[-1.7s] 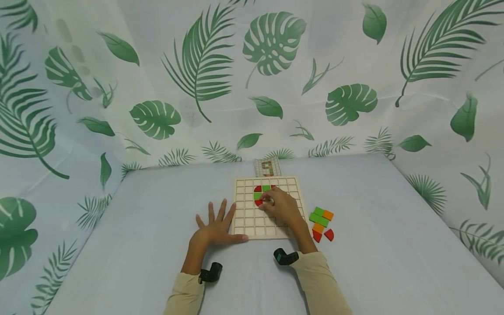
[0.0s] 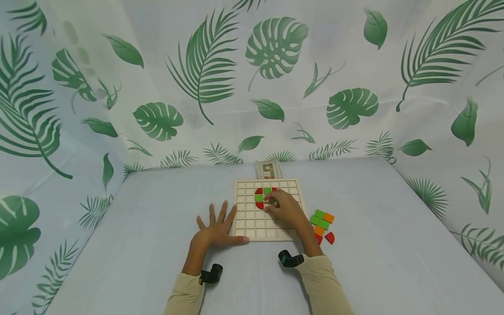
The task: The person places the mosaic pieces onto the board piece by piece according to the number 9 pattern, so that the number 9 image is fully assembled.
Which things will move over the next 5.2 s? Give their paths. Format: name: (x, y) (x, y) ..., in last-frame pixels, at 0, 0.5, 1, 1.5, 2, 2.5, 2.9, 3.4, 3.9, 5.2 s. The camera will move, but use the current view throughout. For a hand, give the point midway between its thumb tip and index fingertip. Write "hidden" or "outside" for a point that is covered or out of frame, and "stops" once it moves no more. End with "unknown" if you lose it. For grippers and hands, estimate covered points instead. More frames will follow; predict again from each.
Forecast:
green square tile: (319, 214) (319, 214) (319, 214) (319, 214) (319, 214) (319, 214) (319, 214) (319, 213) (318, 209) (316, 204)
right hand: (273, 204) (276, 202) (284, 199) (294, 198) (306, 201) (316, 204) (323, 209) (325, 211) (324, 209) (323, 204)

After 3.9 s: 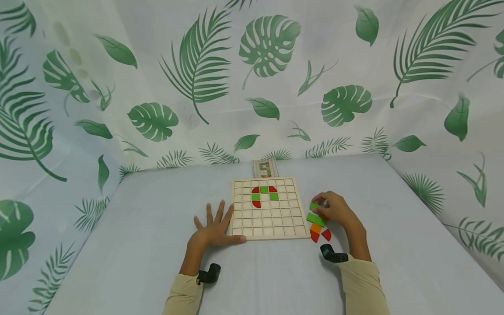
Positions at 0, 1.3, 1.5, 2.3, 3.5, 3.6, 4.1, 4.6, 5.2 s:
green square tile: (314, 207) (313, 201) (311, 200) (300, 198) (276, 203) (274, 203) (268, 203) stops
right hand: (320, 206) (320, 201) (318, 201) (307, 199) (282, 202) (281, 203) (275, 204) stops

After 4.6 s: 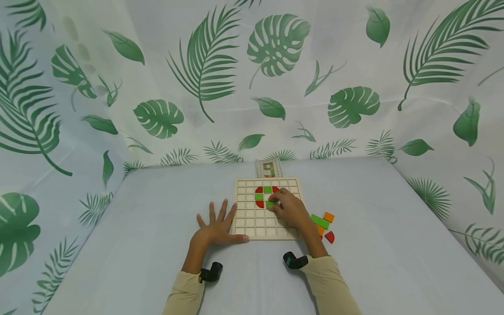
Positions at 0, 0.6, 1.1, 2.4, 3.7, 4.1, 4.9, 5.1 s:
right hand: (277, 205) (276, 204) (276, 204) (276, 204) (289, 203) (305, 201) (331, 212) (334, 215)

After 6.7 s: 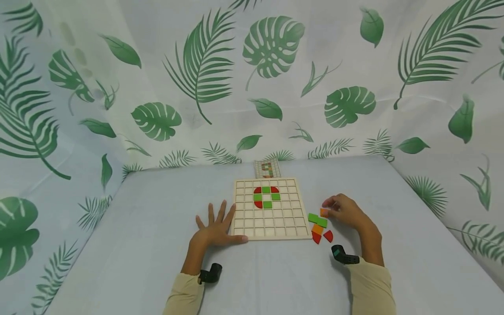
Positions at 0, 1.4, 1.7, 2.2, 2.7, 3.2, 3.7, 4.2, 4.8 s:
orange square tile: (324, 212) (323, 206) (323, 206) (321, 203) (306, 202) (291, 202) (280, 204) stops
right hand: (331, 211) (331, 206) (330, 207) (329, 204) (314, 202) (298, 202) (287, 203) stops

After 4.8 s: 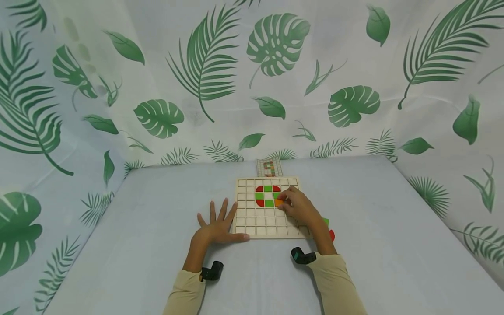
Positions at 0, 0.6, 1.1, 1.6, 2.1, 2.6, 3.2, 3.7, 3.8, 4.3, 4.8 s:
right hand: (286, 202) (287, 203) (286, 203) (286, 203) (288, 202) (294, 201) (309, 200) (320, 206) (320, 208) (321, 214) (320, 214)

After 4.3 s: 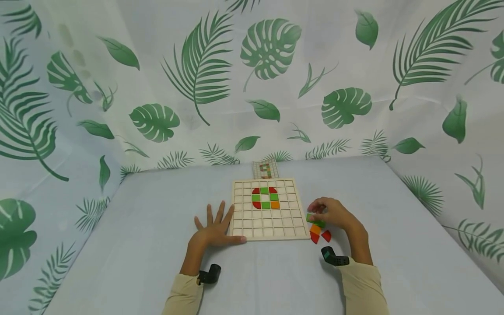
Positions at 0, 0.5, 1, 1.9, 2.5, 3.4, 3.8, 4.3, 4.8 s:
green square tile: (311, 218) (311, 217) (311, 216) (311, 211) (310, 208) (307, 206) (304, 204) (293, 204) (283, 209)
right hand: (317, 214) (316, 215) (316, 214) (318, 210) (317, 209) (314, 207) (311, 204) (299, 205) (290, 209)

